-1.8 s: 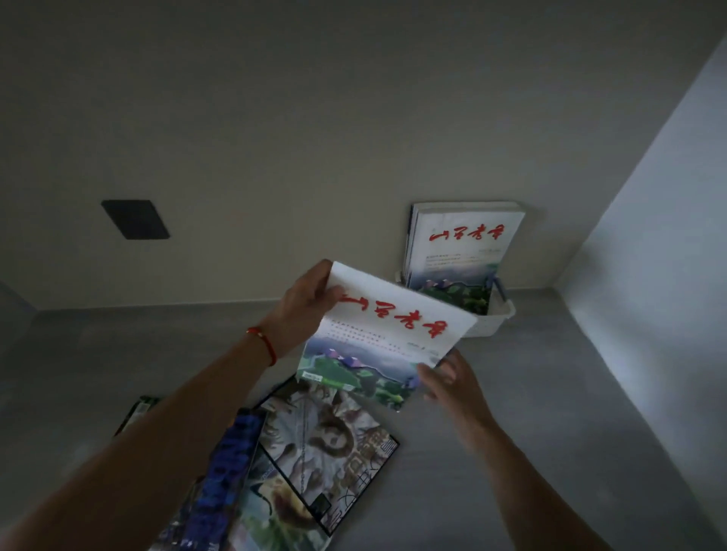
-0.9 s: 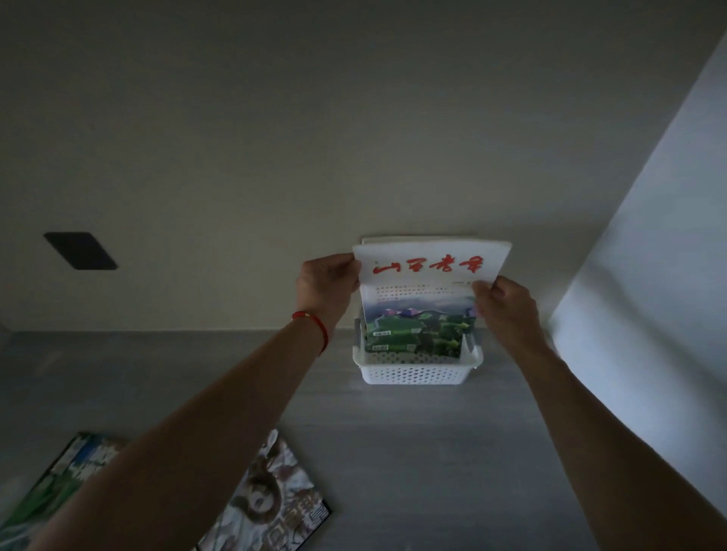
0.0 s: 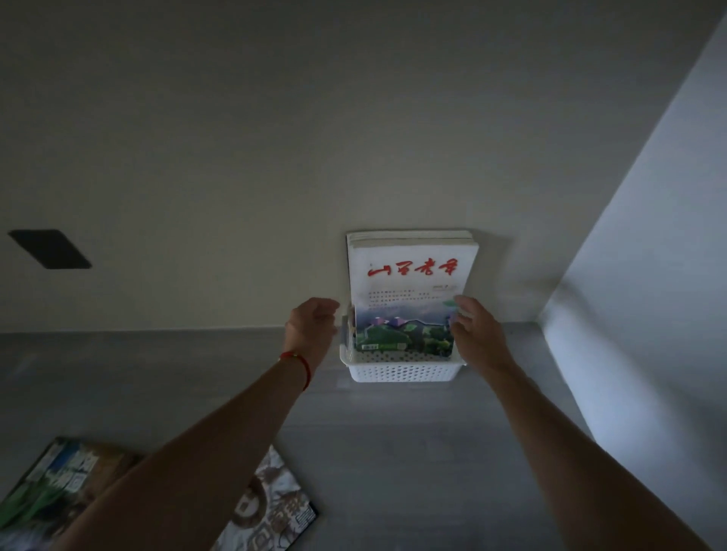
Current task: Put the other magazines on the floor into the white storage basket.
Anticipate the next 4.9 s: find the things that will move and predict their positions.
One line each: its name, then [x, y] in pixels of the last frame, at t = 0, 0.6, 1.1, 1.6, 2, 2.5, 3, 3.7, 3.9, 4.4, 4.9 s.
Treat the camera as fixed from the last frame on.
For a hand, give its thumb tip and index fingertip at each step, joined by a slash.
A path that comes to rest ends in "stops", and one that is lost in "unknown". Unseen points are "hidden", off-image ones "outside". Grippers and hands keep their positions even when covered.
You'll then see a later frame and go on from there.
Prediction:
blue and green NBA magazine: [66, 491] [66, 491] [36, 542] [60, 542] [138, 474] [319, 406] [404, 307] [408, 306] [407, 293] stops
brown and white illustrated magazine: [259, 506] [259, 506] [259, 506] [259, 506] [259, 506] [259, 506] [259, 506] [259, 506] [259, 506] [259, 506] [232, 508]
left hand: [326, 324]/[340, 308] [152, 517]/[171, 488] [108, 504]/[132, 461] [129, 464]/[145, 450] [121, 389]/[122, 390] [240, 408]/[254, 378] [340, 300]/[347, 290] [367, 318]/[370, 291] [357, 336]/[346, 299] [209, 506]/[223, 467] outside/[186, 508]
right hand: [454, 320]/[452, 302] [282, 480]/[269, 477] outside/[156, 529] outside/[173, 518] [212, 490]/[216, 479] [381, 403]/[378, 400] [457, 292]/[469, 302] [452, 308]/[452, 316] [448, 326]/[464, 302] [344, 472]/[338, 453] [274, 531]/[298, 496]

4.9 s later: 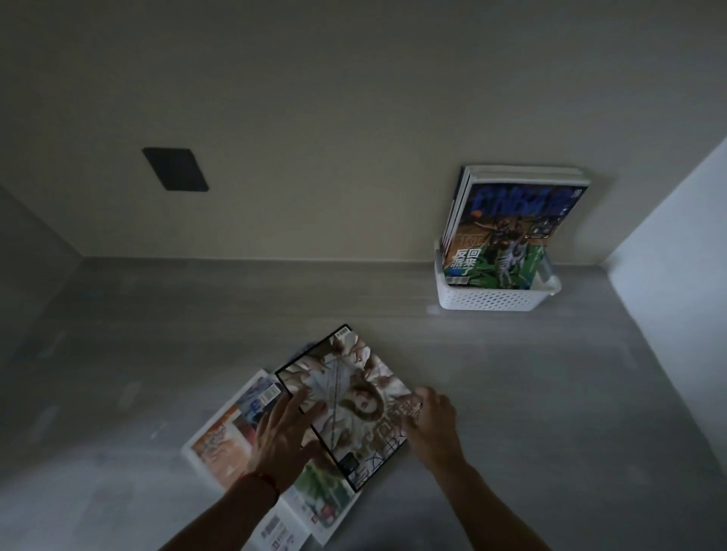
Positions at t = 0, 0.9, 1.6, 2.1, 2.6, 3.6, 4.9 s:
brown and white illustrated magazine: [350, 403] [447, 334] [538, 255] [507, 248] [510, 238] [493, 244] hidden
magazine with woman and pink title: [304, 466] [304, 466] [304, 466] [304, 466] [304, 466] [315, 442] [536, 230]
left hand: [321, 440]/[322, 398] [411, 313]/[418, 314] [480, 250]/[495, 249] [460, 246]/[458, 248] [458, 267]/[453, 254] [307, 468]/[301, 408] [466, 229]/[465, 250]
right hand: [404, 415]/[417, 391] [543, 305]/[533, 296] [578, 257]/[579, 257] [542, 243]/[549, 255] [537, 262]/[539, 239] [369, 414]/[371, 411] [567, 227]/[565, 236]

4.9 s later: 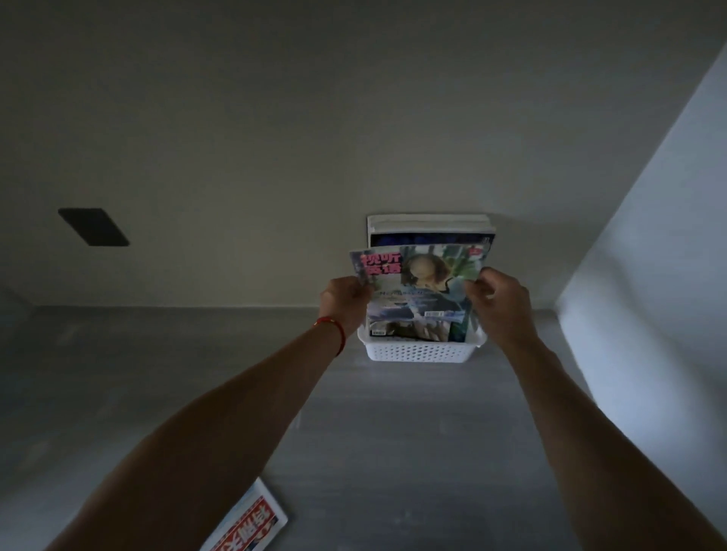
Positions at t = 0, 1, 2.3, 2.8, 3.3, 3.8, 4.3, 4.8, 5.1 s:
magazine with woman and pink title: [418, 286] [419, 290] [402, 281] [402, 281] [402, 281] [402, 281] hidden hidden hidden
magazine with red and blue landscape: [244, 523] [244, 523] [240, 470] [369, 347] [427, 274] [418, 300] [419, 293] stops
magazine with pink landscape: [109, 528] [109, 528] [109, 528] [109, 528] [109, 528] [109, 528] [109, 528] [109, 528] outside
left hand: [366, 282]/[363, 304] [316, 362]/[326, 337] [245, 420]/[252, 409] [331, 333]/[338, 325] [374, 269]/[380, 268] [381, 298]/[382, 293] [362, 333]/[366, 305] [180, 535]/[200, 475] [185, 539]/[194, 470]
right hand: [465, 280]/[467, 287] [436, 343]/[427, 327] [297, 416]/[307, 403] [415, 363]/[424, 344] [474, 276]/[478, 271] [456, 303]/[460, 299] [450, 315]/[456, 301] [257, 490]/[256, 488] [216, 526]/[230, 520]

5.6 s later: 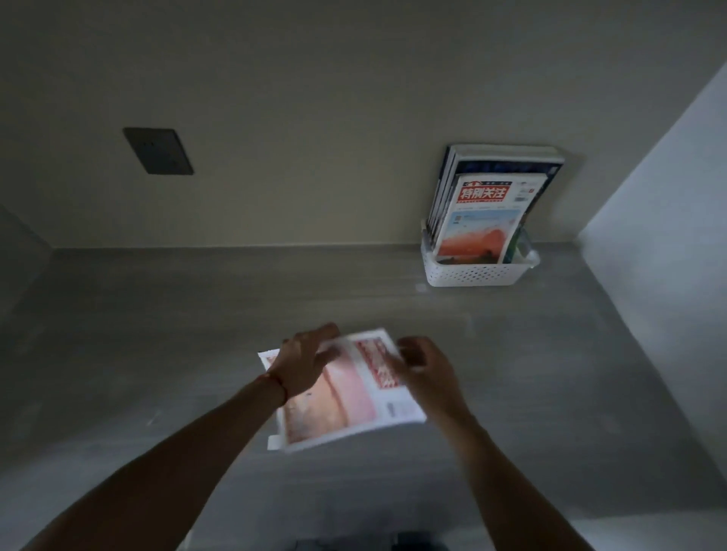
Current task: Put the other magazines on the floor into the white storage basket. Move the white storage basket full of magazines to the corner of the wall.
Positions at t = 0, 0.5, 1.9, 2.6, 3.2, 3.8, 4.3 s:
magazine with pink landscape: [343, 389] [455, 287] [476, 227] [474, 225] [492, 247] [579, 331] [685, 394]
white storage basket: [475, 270] [475, 270] [475, 270] [478, 274] [485, 295] [540, 375] [617, 420]
left hand: [338, 347]/[337, 333] [424, 280]/[431, 265] [452, 248]/[426, 226] [449, 238]/[439, 220] [459, 256]/[455, 235] [541, 322]/[545, 299] [642, 374]/[663, 358]
right hand: [386, 357]/[399, 346] [507, 301]/[504, 293] [509, 238]/[525, 224] [497, 235]/[510, 208] [523, 258]/[544, 242] [613, 365]/[657, 366] [706, 447]/outside

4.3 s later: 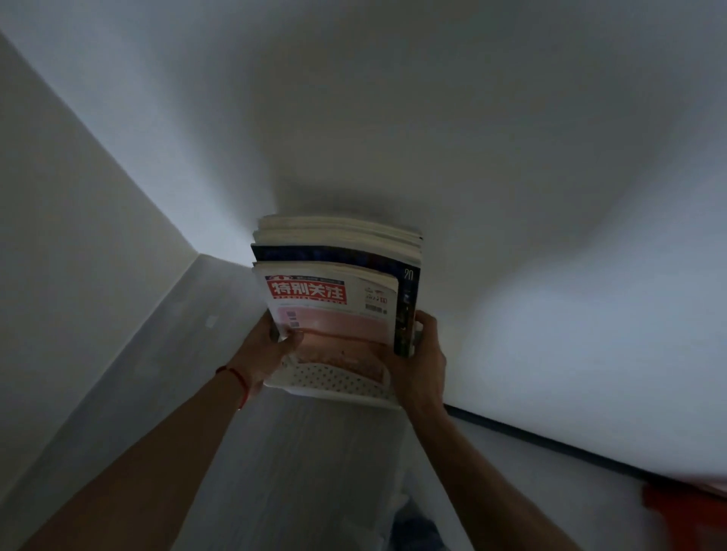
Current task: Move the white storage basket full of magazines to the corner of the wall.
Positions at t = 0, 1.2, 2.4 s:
magazine with pink landscape: [331, 322] [350, 297] [354, 292]
white storage basket: [333, 383] [370, 341] [356, 338]
left hand: [305, 333]/[301, 308] [303, 303]/[312, 301] [303, 293]/[315, 297]
right hand: [372, 343]/[406, 314] [422, 329]/[410, 319] [433, 314]/[413, 314]

